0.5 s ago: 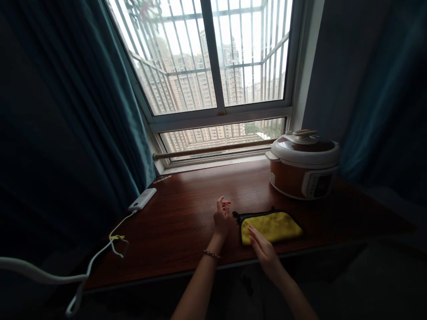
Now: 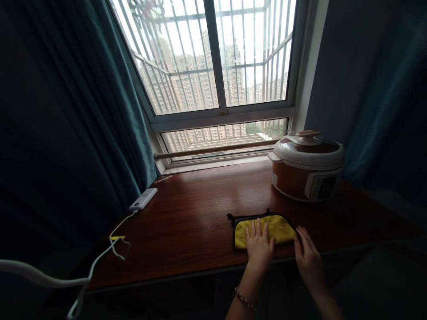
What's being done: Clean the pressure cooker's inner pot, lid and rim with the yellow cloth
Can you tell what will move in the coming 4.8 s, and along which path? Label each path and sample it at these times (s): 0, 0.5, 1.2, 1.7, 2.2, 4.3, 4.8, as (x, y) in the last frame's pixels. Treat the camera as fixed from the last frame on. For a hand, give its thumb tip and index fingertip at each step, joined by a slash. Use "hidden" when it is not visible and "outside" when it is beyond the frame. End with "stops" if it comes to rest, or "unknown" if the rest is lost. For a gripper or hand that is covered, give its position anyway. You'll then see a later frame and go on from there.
yellow cloth with black trim: (264, 231) (206, 241) (174, 241) (165, 243) stops
orange and white pressure cooker: (306, 168) (306, 168) (306, 168) (306, 168) (306, 168) (189, 185) (167, 188)
left hand: (274, 238)/(268, 222) (216, 246)/(215, 231) (181, 246)/(181, 232) (171, 249)/(173, 234) (172, 244)/(171, 229) (153, 166)/(156, 166) unknown
right hand: (295, 241)/(296, 228) (303, 248)/(299, 232) (303, 248)/(298, 235) (303, 248)/(298, 235) (304, 247)/(300, 233) (220, 147)/(222, 152) (205, 154)/(203, 158)

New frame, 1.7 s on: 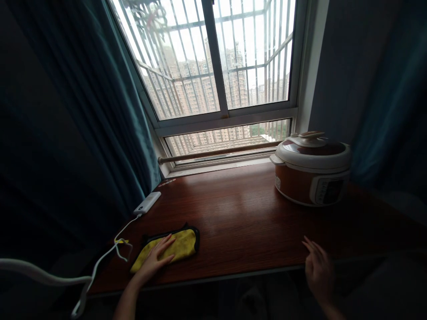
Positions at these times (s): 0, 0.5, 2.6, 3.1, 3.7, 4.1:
orange and white pressure cooker: (312, 171) (312, 171) (191, 189) (169, 192) stops
left hand: (173, 254)/(175, 239) (174, 249)/(173, 233) (156, 170)/(159, 170) unknown
right hand: (308, 257)/(303, 242) (309, 256)/(305, 241) (221, 151)/(222, 155) (205, 158)/(204, 162) (262, 196)/(258, 200) (257, 200)/(251, 211)

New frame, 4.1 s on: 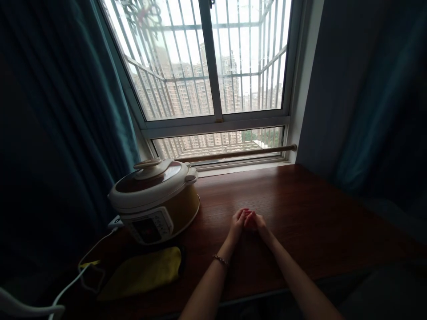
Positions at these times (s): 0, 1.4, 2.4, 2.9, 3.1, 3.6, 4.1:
right hand: (253, 212)/(246, 224) (241, 222)/(242, 229) stops

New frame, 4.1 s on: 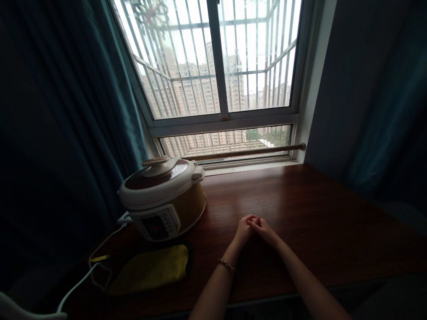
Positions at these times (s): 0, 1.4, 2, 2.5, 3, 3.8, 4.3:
yellow cloth with black trim: (151, 268) (151, 268) (151, 268) (151, 268) (151, 268) (151, 268) (173, 272)
left hand: (259, 218)/(260, 222) (259, 218)/(260, 222) (259, 218)/(261, 222) (259, 218)/(260, 222) (256, 216)/(256, 226) (208, 246)/(206, 238) (209, 265)/(204, 258)
right hand: (248, 222)/(247, 228) (248, 222)/(247, 228) (249, 222)/(248, 228) (248, 222)/(249, 229) (249, 222)/(251, 228) (258, 212)/(253, 222) (258, 213)/(253, 223)

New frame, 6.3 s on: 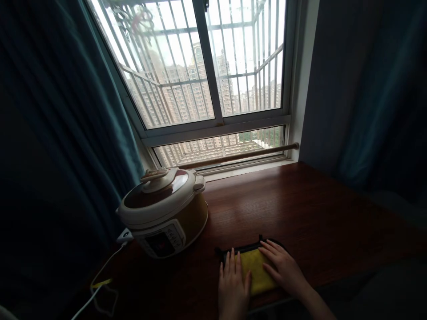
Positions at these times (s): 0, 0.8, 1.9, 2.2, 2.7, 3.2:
left hand: (248, 271)/(240, 254) (247, 270)/(240, 253) (238, 274)/(235, 255) (150, 262)/(141, 252) (108, 219)/(115, 217) unknown
right hand: (266, 265)/(258, 249) (267, 262)/(259, 249) (270, 258)/(262, 249) (250, 194)/(248, 197) (197, 176)/(198, 180) (200, 185)/(205, 186)

